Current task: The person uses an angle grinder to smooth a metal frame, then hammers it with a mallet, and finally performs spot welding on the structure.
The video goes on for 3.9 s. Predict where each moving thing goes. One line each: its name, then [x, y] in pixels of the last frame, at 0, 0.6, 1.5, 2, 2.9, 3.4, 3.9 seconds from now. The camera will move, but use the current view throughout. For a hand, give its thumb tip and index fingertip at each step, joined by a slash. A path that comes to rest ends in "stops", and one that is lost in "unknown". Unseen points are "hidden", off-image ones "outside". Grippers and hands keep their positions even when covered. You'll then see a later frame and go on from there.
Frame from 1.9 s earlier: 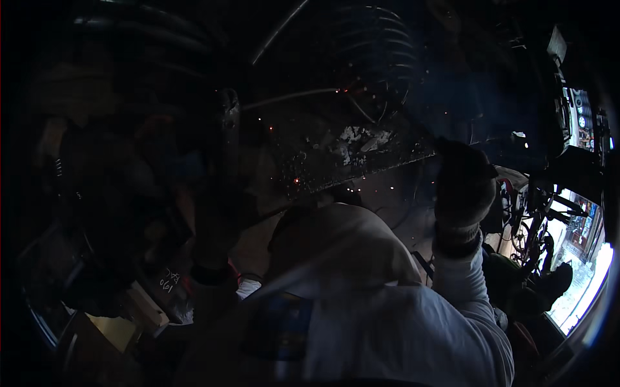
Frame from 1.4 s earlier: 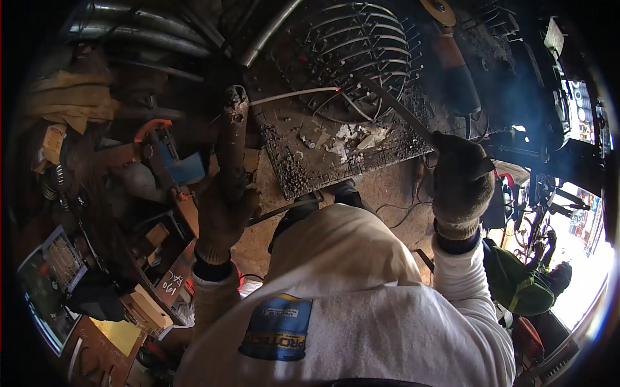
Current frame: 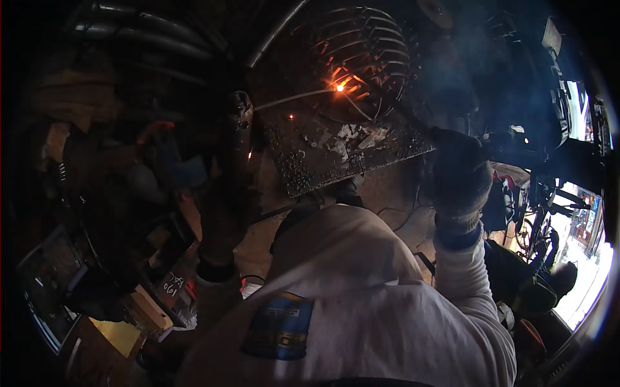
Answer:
welding electrode holder with rod: [237, 143] [243, 141] [217, 139] [241, 141] [247, 139] [250, 138] [227, 141]
left hand: [228, 183]/[238, 169] [255, 193]/[248, 180] [241, 193]/[240, 185] [253, 195]/[248, 178] [258, 190]/[246, 181] [262, 189]/[257, 177] [246, 192]/[244, 176]
right hand: [441, 144]/[437, 136] [447, 141]/[440, 134] [454, 139]/[440, 130] [452, 147]/[443, 138] [446, 140]/[437, 133] [442, 141]/[440, 134] [439, 141]/[438, 133]

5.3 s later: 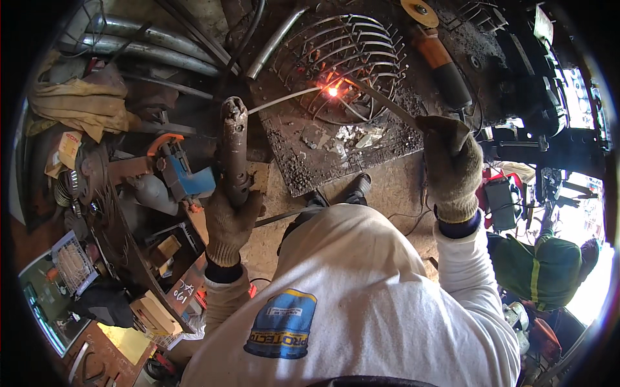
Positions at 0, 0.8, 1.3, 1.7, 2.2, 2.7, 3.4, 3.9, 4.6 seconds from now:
welding electrode holder with rod: [234, 148] [205, 163] [243, 176] [473, 111] [516, 127] [508, 114] [494, 90] [497, 91] [494, 103]
flat metal file: [390, 105] [503, 86] [454, 58] [458, 60] [463, 63] stops
steel vise handle: hidden hidden hidden hidden [514, 137] [556, 136] [557, 142] [545, 136] [554, 142]
left hand: [257, 192]/[246, 181] [252, 207]/[243, 197] [308, 225]/[293, 215] [475, 181]/[467, 160] [506, 182]/[496, 173] [503, 173]/[486, 155] [494, 145]/[470, 120] [491, 146]/[470, 133] [488, 156]/[466, 138]
right hand: [432, 130]/[423, 120] [503, 106]/[502, 99] [462, 85]/[460, 68] [476, 231]/[486, 157] [506, 159]/[488, 150] [570, 144]/[560, 122] [572, 160]/[561, 132] [563, 150]/[547, 126] [564, 156]/[551, 138]

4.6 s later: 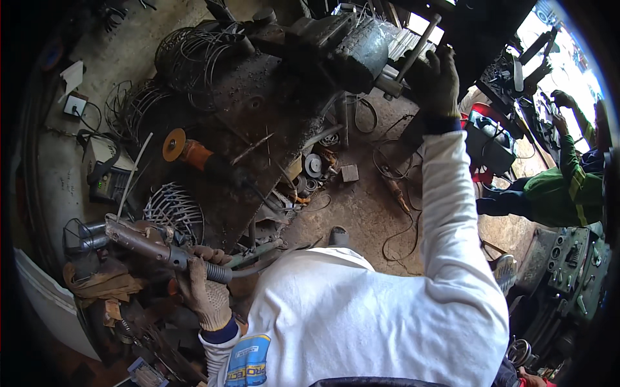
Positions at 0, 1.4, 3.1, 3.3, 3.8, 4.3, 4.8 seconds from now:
welding electrode holder with rod: [148, 245] [149, 244] [435, 62] [408, 52] [404, 64] [414, 78] [414, 78]
steel vise handle: [418, 48] [416, 63] hidden hidden hidden [396, 111] [396, 111]
left hand: [192, 258]/[195, 247] [192, 259]/[191, 246] [370, 183]/[356, 144] [312, 218]/[308, 192] [273, 236]/[269, 220] [260, 251]/[260, 239] [254, 277]/[251, 269]
right hand: [444, 47]/[417, 46] [436, 52]/[421, 52] [394, 103]/[410, 80] [384, 89]/[401, 69] [382, 102]/[414, 80] [348, 155]/[380, 129] [328, 199]/[337, 179]

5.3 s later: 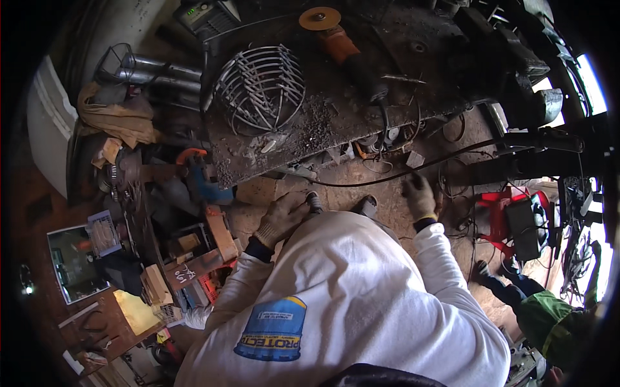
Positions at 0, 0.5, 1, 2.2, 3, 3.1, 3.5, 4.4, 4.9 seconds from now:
orange and black angle grinder: [346, 53] [346, 53] [346, 53] [345, 47] [267, 140] [265, 153] [276, 138] [259, 185] [261, 184]
left hand: [305, 208]/[303, 201] [293, 222]/[291, 218] [285, 215]/[283, 212] [277, 232]/[274, 224] [259, 236]/[288, 190] [250, 242]/[284, 205] [292, 214]/[293, 173] [277, 253]/[288, 248] [274, 228]/[299, 220]
right hand: [403, 180]/[407, 173] [399, 171]/[406, 162] [404, 178]/[411, 172] [337, 69]/[350, 50] [266, 164]/[293, 131] [272, 170]/[285, 137] [264, 147]/[280, 125] [250, 209]/[270, 178] [253, 211]/[274, 179]

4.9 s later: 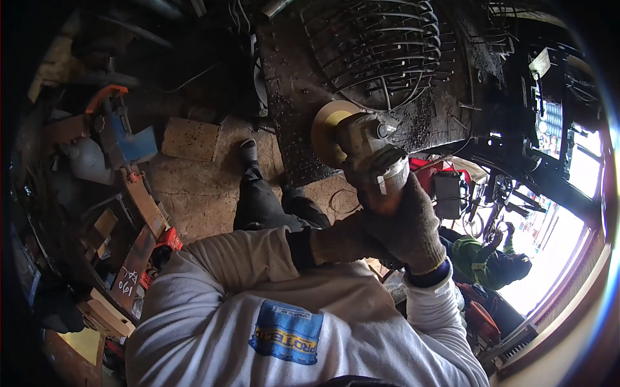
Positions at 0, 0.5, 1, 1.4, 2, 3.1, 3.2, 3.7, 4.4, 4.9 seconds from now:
orange and black angle grinder: [379, 179] [375, 173] [374, 171] stops
left hand: [396, 235]/[409, 221] [391, 229]/[407, 216] [390, 217]/[408, 210] [387, 205]/[408, 204] [388, 209]/[407, 204] [393, 213]/[410, 204] [392, 212]/[410, 203] [395, 216]/[412, 206] [393, 220]/[411, 207] [393, 224]/[410, 210]
right hand: [363, 214]/[385, 172] [360, 204]/[382, 161] [358, 203]/[381, 159] [359, 202]/[383, 159] [361, 204]/[383, 153] [362, 201]/[382, 154] [361, 201]/[382, 155] [363, 201]/[381, 156] [361, 200]/[380, 152] [357, 203]/[379, 150]

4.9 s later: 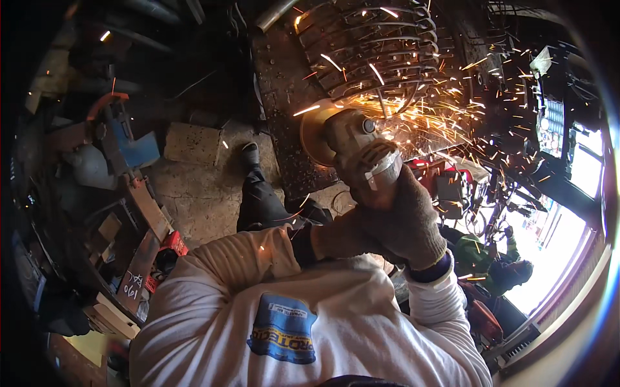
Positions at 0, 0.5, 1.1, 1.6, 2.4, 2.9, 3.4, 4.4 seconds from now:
orange and black angle grinder: [370, 176] [387, 187] [512, 183] [472, 114] [454, 75] [464, 83] [473, 97] [477, 97]
shiny steel tube handle: [275, 14] [275, 14] [275, 14] [275, 14] [275, 14] [275, 14] [275, 14] outside
left hand: [389, 231]/[407, 216] [382, 242]/[396, 217] [456, 217]/[459, 187] [442, 163]/[433, 137] [320, 165]/[310, 121] [315, 177]/[303, 142] [299, 176]/[273, 150] outside/[282, 9]
right hand: [353, 212]/[374, 160] [358, 218]/[384, 168] [488, 172]/[474, 141] [449, 107]/[437, 104] [441, 84]/[433, 78] [448, 96]/[447, 90] [439, 123]/[466, 99] [378, 164]/[404, 133]

